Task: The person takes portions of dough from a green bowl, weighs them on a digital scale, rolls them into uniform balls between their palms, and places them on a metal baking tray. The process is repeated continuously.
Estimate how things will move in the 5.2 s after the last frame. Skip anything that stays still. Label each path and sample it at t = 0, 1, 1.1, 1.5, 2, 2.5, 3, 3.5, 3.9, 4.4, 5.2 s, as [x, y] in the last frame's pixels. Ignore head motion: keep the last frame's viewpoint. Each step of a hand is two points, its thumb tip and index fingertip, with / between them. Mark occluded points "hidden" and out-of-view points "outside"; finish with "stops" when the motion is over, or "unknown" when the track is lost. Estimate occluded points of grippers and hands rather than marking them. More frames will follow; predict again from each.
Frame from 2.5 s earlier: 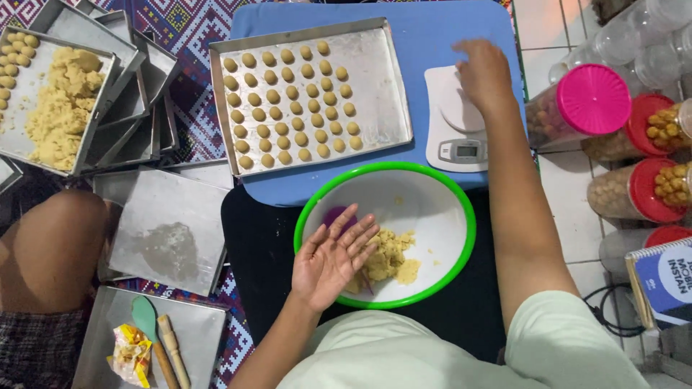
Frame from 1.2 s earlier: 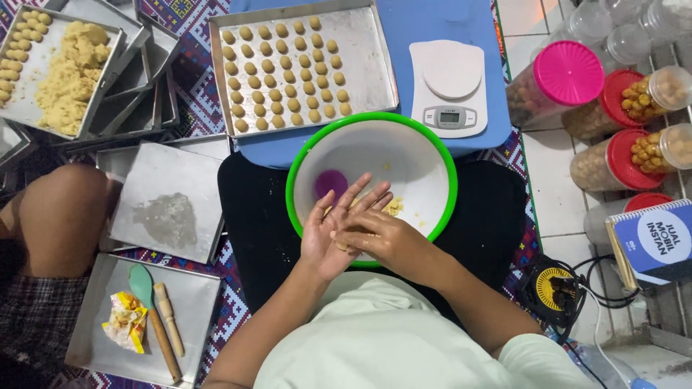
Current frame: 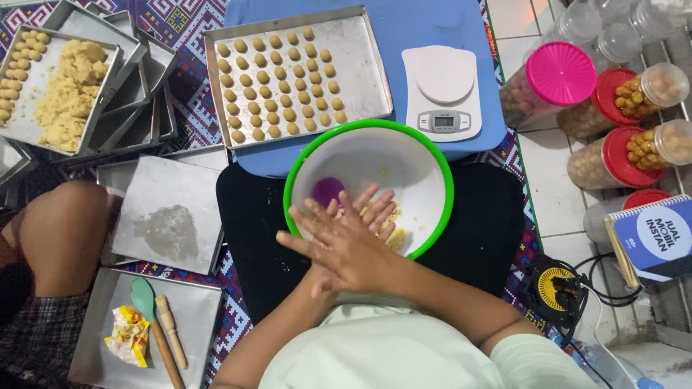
left hand: [340, 186]/[316, 187] [338, 194]/[385, 189] [345, 199]/[391, 193] [348, 202]/[393, 196] [344, 201]/[392, 196] [347, 196]/[391, 190] [339, 196]/[384, 189] [329, 190]/[377, 183] [336, 193]/[381, 187] [333, 225]/[359, 198] [322, 187]/[350, 181]
right hand: [319, 250]/[302, 193] [310, 259]/[290, 194] [302, 271]/[278, 203] [307, 271]/[284, 200] [300, 289]/[273, 215] [298, 304]/[263, 233] [302, 322]/[263, 255] [310, 298]/[280, 226] [309, 290]/[282, 213] [302, 293]/[272, 211] [346, 218]/[333, 196]

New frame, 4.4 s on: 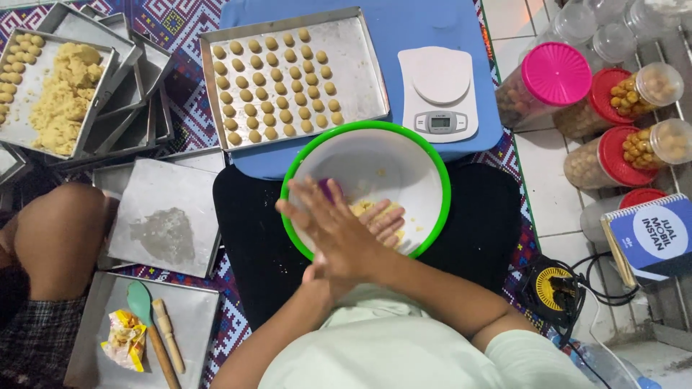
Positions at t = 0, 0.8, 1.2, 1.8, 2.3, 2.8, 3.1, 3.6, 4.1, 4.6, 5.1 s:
small rolled dough ball: hidden [341, 233] [340, 217] [324, 102] [316, 39] [331, 54] stops
small piece of yellow dough: hidden hidden hidden hidden hidden hidden hidden hidden hidden [378, 203] [388, 192]
left hand: [333, 232]/[359, 205] [322, 194]/[349, 189] [313, 180]/[347, 158] [322, 190]/[352, 174] [309, 181]/[335, 165] [299, 199]/[318, 179] [290, 209]/[307, 188] [326, 216]/[322, 194] [358, 223]/[352, 196] [360, 223]/[356, 197] [352, 218]/[350, 195]
right hand: [303, 301]/[273, 220] [346, 226]/[333, 204] [334, 226]/[330, 210] [333, 28]/[331, 24] [315, 35]/[308, 25] [367, 191]/[358, 180] [340, 246]/[338, 241] [345, 235]/[347, 208] [367, 214]/[365, 188] [378, 199]/[375, 189] [392, 202]/[386, 177]

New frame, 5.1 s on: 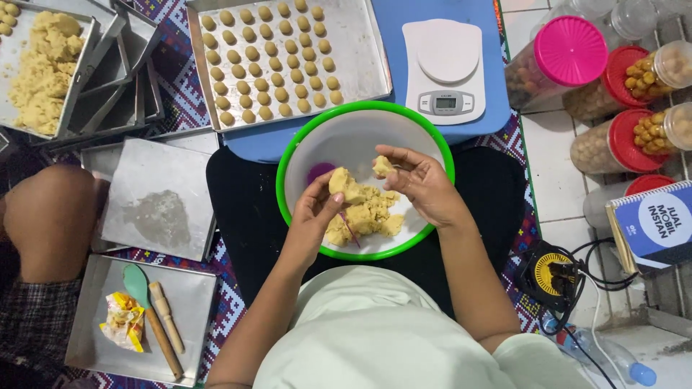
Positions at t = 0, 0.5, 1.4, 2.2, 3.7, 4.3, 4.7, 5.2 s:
large lump of yellow dough: [342, 184] [337, 205] hidden hidden hidden hidden hidden hidden
small piece of yellow dough: [382, 166] [376, 178] [332, 216] [331, 222] [325, 215] [329, 217] [324, 214] hidden
left hand: [343, 193]/[342, 169] [341, 197]/[331, 184] [321, 171]/[349, 150] [306, 175]/[339, 153] [315, 174]/[342, 152] [329, 175]/[342, 152] [312, 172]/[330, 150] [301, 175]/[339, 151]
right hand: [385, 177]/[380, 150] [376, 186]/[372, 163] [334, 216]/[327, 210] [329, 227]/[324, 215] [331, 220]/[323, 215] [335, 220]/[331, 215] [379, 181]/[362, 175] [330, 228]/[317, 217]

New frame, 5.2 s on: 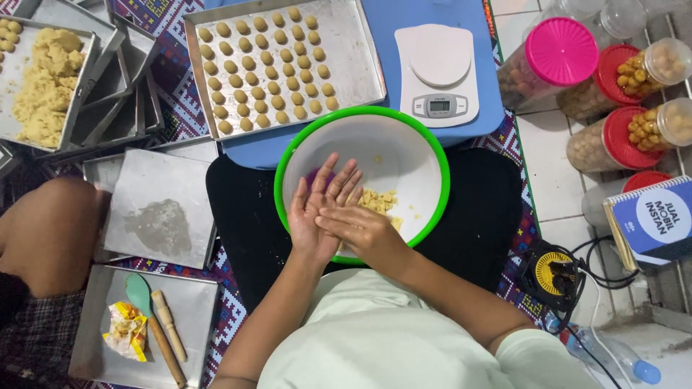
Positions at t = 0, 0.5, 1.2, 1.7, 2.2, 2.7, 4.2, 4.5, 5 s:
small piece of yellow dough: hidden hidden [318, 214] [388, 130] [447, 58] [444, 50] stops
left hand: [299, 180]/[335, 156] [314, 179]/[336, 157] [305, 174]/[323, 152] [309, 178]/[329, 155] [335, 193]/[348, 171] [346, 197]/[350, 208] [341, 196]/[348, 195] [342, 195]/[348, 194] [361, 211]/[373, 177]
right hand: [328, 232]/[316, 221] [326, 229]/[321, 223] [384, 178]/[361, 175] [336, 214]/[331, 200] [449, 45]/[455, 31] [395, 221]/[378, 204] [439, 57]/[441, 49] [443, 61]/[439, 55] [447, 56]/[440, 52]

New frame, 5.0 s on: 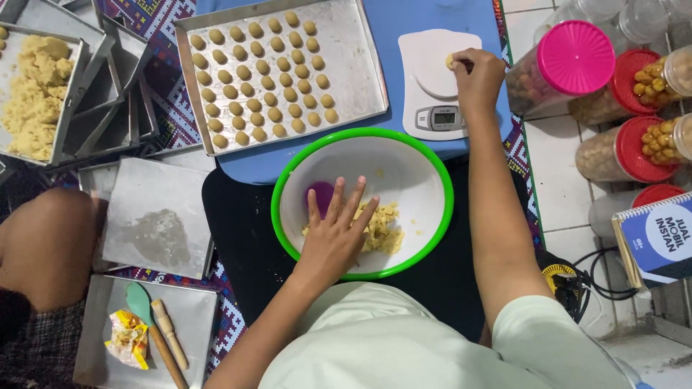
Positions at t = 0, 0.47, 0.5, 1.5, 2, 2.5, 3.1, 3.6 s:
left hand: [363, 231]/[377, 198] [359, 237]/[380, 194] [358, 244]/[380, 195] [377, 293]/[409, 267] [367, 271]/[386, 251] [355, 232]/[361, 222] [353, 233]/[361, 224] [334, 217]/[343, 209]
right hand: [457, 64]/[450, 60] [470, 55]/[470, 48] [468, 56]/[469, 49] [377, 233]/[329, 209] [359, 206]/[353, 191] [456, 62]/[456, 54] [457, 58]/[451, 54] [409, 167]/[396, 158]

